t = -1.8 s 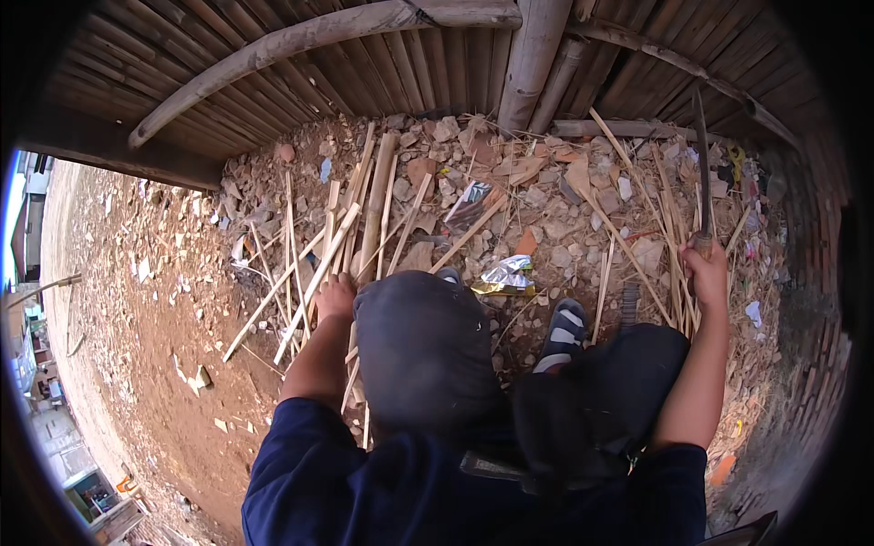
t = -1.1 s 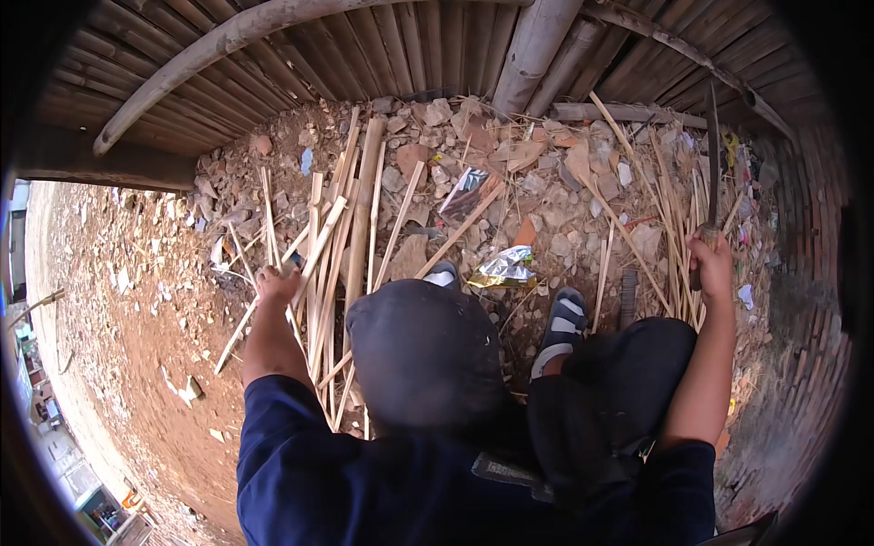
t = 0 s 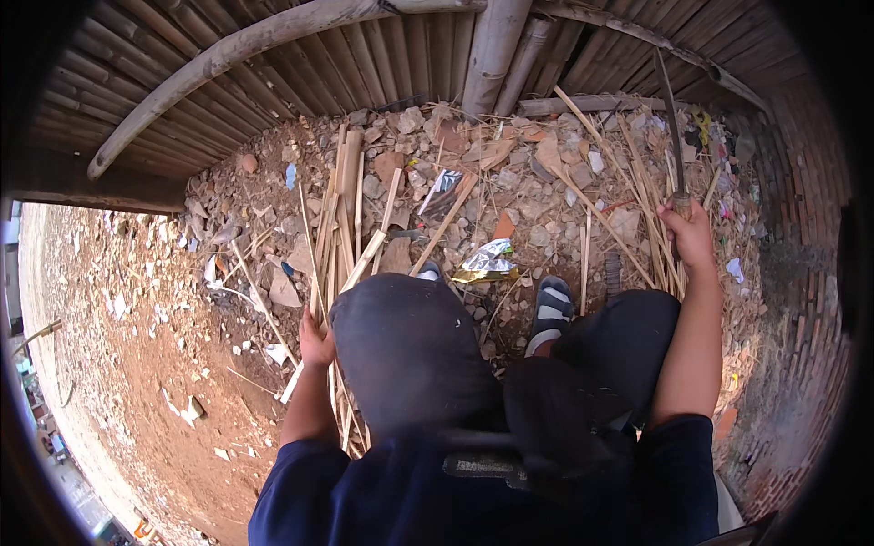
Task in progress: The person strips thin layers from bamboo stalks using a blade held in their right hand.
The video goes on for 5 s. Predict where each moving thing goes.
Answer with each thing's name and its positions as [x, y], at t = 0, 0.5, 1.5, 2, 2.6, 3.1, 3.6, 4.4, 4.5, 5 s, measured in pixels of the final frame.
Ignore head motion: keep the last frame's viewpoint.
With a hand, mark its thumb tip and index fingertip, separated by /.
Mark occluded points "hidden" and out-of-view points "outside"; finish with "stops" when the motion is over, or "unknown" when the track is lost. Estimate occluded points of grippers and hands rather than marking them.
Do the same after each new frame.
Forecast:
machete with wooden handle: [676, 147] [667, 270] [641, 287] [635, 297] [641, 299] [640, 256] [635, 268] [674, 273] [655, 285] [689, 269]
long thin bamboo strip: [628, 177] [628, 177] [628, 177] [628, 177] [628, 177] [628, 177] [663, 253] [701, 266] [687, 286] [718, 320]
bunch of split bamboo strips: [328, 321] [312, 236] [313, 203] stops
left hand: [332, 325]/[305, 307] [319, 349]/[297, 341] [299, 373]/[282, 370] [301, 370]/[287, 367] [306, 375]/[294, 373] [304, 381]/[295, 380] [307, 377]/[301, 376] [289, 259]/[275, 235] [318, 246]/[305, 220] [552, 221]/[548, 189]
right hand: [660, 209]/[667, 208] [660, 304]/[665, 303] [635, 324]/[642, 319] [623, 342]/[630, 335] [642, 335]/[649, 328] [645, 295]/[647, 287] [638, 309]/[644, 302] [676, 324]/[682, 305] [663, 336]/[667, 317] [693, 331]/[701, 309]

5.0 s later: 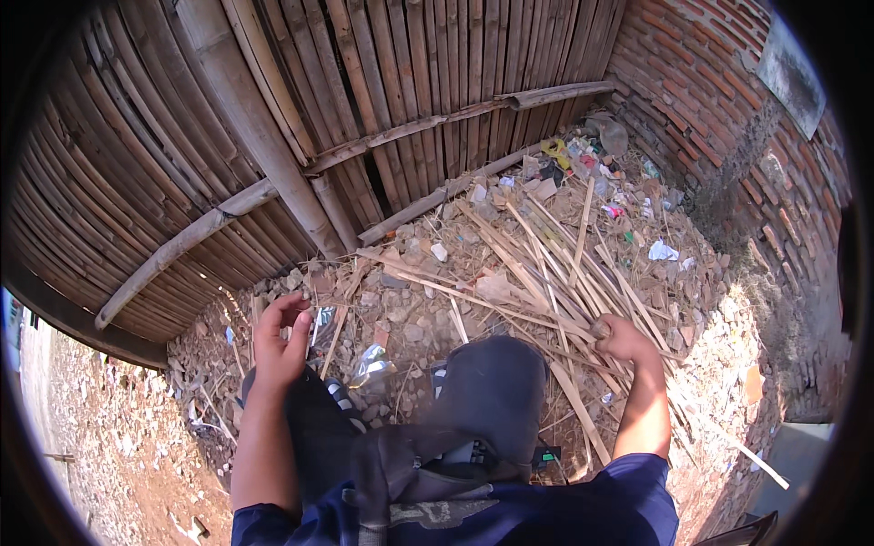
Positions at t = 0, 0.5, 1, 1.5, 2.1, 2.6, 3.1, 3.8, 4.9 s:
machete with wooden handle: [557, 298] [477, 252] [375, 266] [285, 348] [333, 281] [310, 326] [314, 323] [324, 335] [342, 268]
long thin bamboo strip: [553, 325] [491, 285] [406, 308] [330, 330] [346, 312] [337, 306] [350, 307] [354, 321] [356, 300]
left hand: [304, 314]/[297, 297] [360, 292]/[327, 242] [271, 342]/[260, 331] [259, 456]/[255, 467] [264, 473]/[263, 479] [264, 472]/[262, 482] [256, 474]/[253, 484] [263, 469]/[261, 479] [270, 467]/[268, 481]
right hand: [594, 349]/[598, 324] [534, 316]/[535, 287] [447, 300]/[448, 275] [344, 354]/[340, 331] [382, 316]/[382, 299] [368, 342]/[364, 323] [381, 328]/[374, 308] [391, 333]/[383, 318] [398, 302]/[399, 272]

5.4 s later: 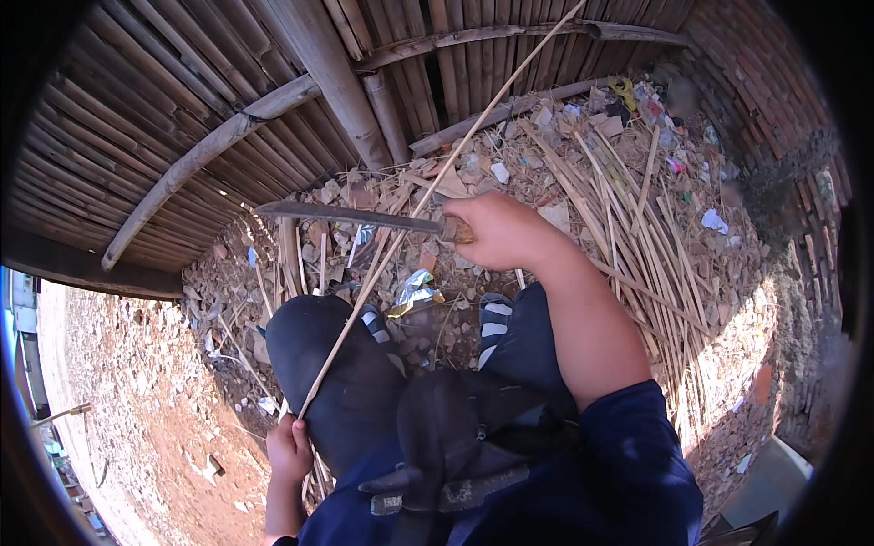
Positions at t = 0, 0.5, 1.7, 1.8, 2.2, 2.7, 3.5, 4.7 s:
machete with wooden handle: [380, 220] [356, 264] [395, 192] [378, 203] [409, 172] [370, 227] [398, 168] [384, 202]
long thin bamboo strip: [417, 213] [388, 211] [404, 216] [403, 212] [415, 220] [410, 229] [397, 211] [412, 199]
right hand: [464, 248]/[451, 221] [447, 267]/[435, 246] [461, 242]/[457, 222] [451, 241]/[444, 218] [473, 218]/[467, 201] [439, 253]/[434, 228] [459, 219]/[456, 203] [456, 246]/[454, 223]

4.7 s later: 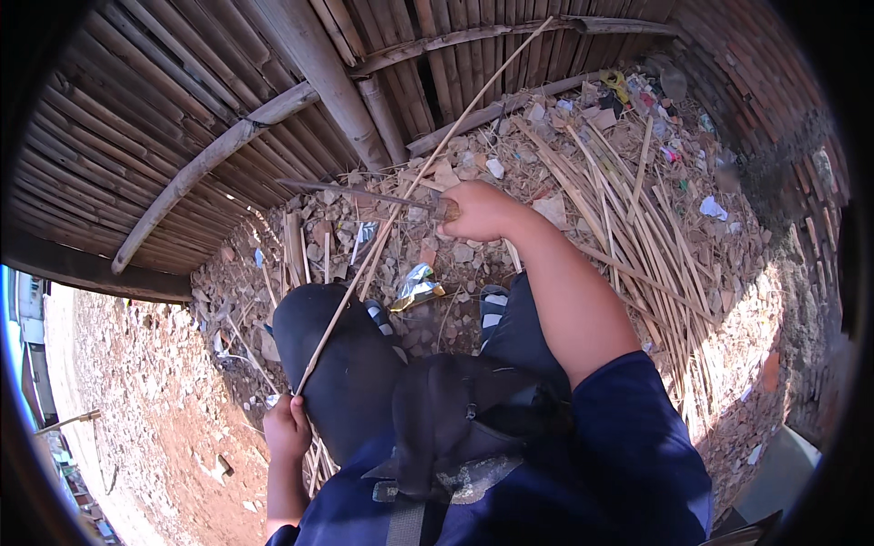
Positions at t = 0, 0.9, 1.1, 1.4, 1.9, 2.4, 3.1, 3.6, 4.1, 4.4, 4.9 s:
machete with wooden handle: [380, 197] [362, 226] [397, 162] [381, 204] [420, 149] [402, 166] [374, 205] [426, 137] [395, 149] [351, 239] [354, 226]
long thin bamboo strip: [407, 194] [414, 188] [408, 187] [401, 184] [403, 203] [407, 205] [404, 202] [418, 214] [374, 186] [362, 209] [386, 220]
left hand: [295, 396]/[295, 413] [296, 396]/[295, 409] [294, 396]/[294, 411] [296, 394]/[297, 411] [290, 398]/[289, 415] [285, 394]/[284, 410] [291, 397]/[289, 414] [285, 395]/[282, 410] [278, 399]/[281, 417] [289, 406]/[287, 418] [296, 414]/[290, 429]
right hand: [449, 235]/[446, 214] [441, 243]/[435, 224] [459, 208]/[457, 188] [447, 236]/[443, 220] [466, 202]/[461, 188] [462, 205]/[462, 189] [445, 231]/[441, 215] [463, 202]/[471, 186] [442, 198]/[452, 178] [422, 256]/[420, 238] [418, 247]/[416, 235]

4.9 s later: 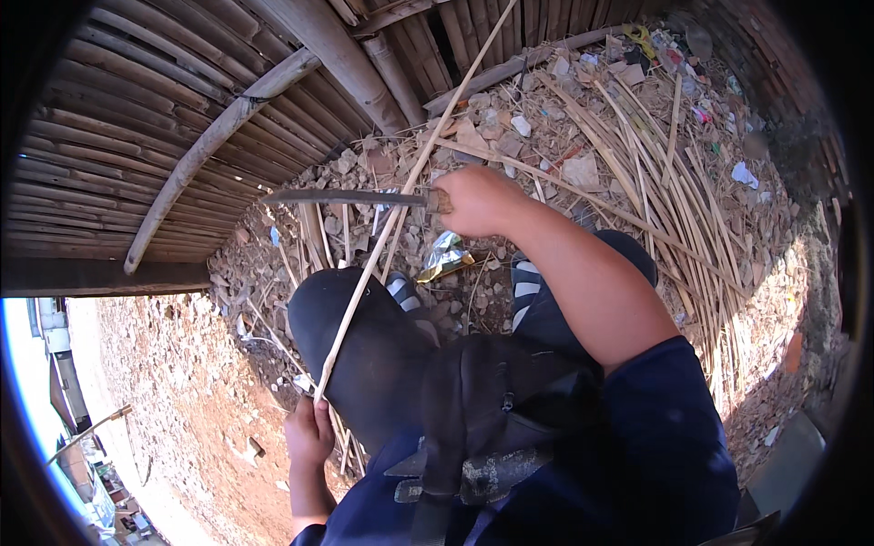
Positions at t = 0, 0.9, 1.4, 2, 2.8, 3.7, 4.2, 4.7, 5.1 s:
machete with wooden handle: [374, 198] [400, 139] [387, 177] [392, 161] [455, 53] [377, 220] [354, 257] [383, 196] [375, 204]
long thin bamboo strip: [408, 187] [409, 184] [430, 187] [413, 170] [434, 144] [372, 235] [370, 241] [387, 241] [390, 237]
left hand: [323, 402]/[318, 416] [318, 395]/[319, 407] [321, 394]/[315, 408] [320, 393]/[318, 405] [339, 376]/[294, 351] [322, 385]/[319, 390] stops
right hand: [447, 218]/[444, 204] [463, 195]/[461, 178] [460, 207]/[461, 189] [466, 201]/[464, 175] [449, 141]/[447, 141] [457, 230]/[455, 211] [431, 251]/[427, 229] [457, 227]/[456, 209] [449, 229]/[446, 207]

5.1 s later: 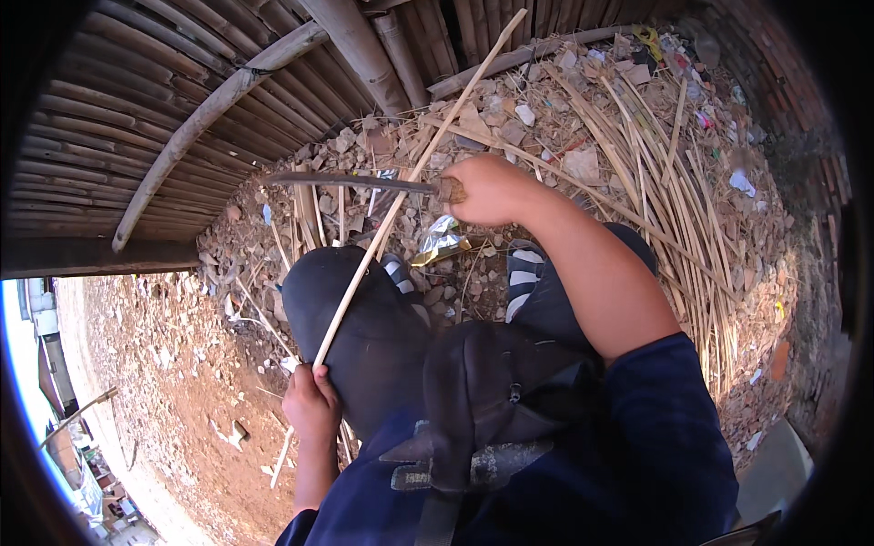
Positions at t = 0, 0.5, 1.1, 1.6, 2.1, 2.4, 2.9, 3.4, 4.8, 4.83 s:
machete with wooden handle: [377, 183] [373, 177] [373, 180] [430, 121] [427, 127] [432, 100] [427, 107] [429, 89] [415, 125] [406, 137]
right hand: [452, 212]/[450, 190] [449, 209]/[443, 188] [455, 204]/[454, 184] [483, 171]/[481, 159] [502, 168]/[497, 150] [498, 155]/[495, 135] [500, 159]/[496, 136] [498, 148]/[502, 120] [500, 160]/[496, 139] [496, 166]/[492, 140]

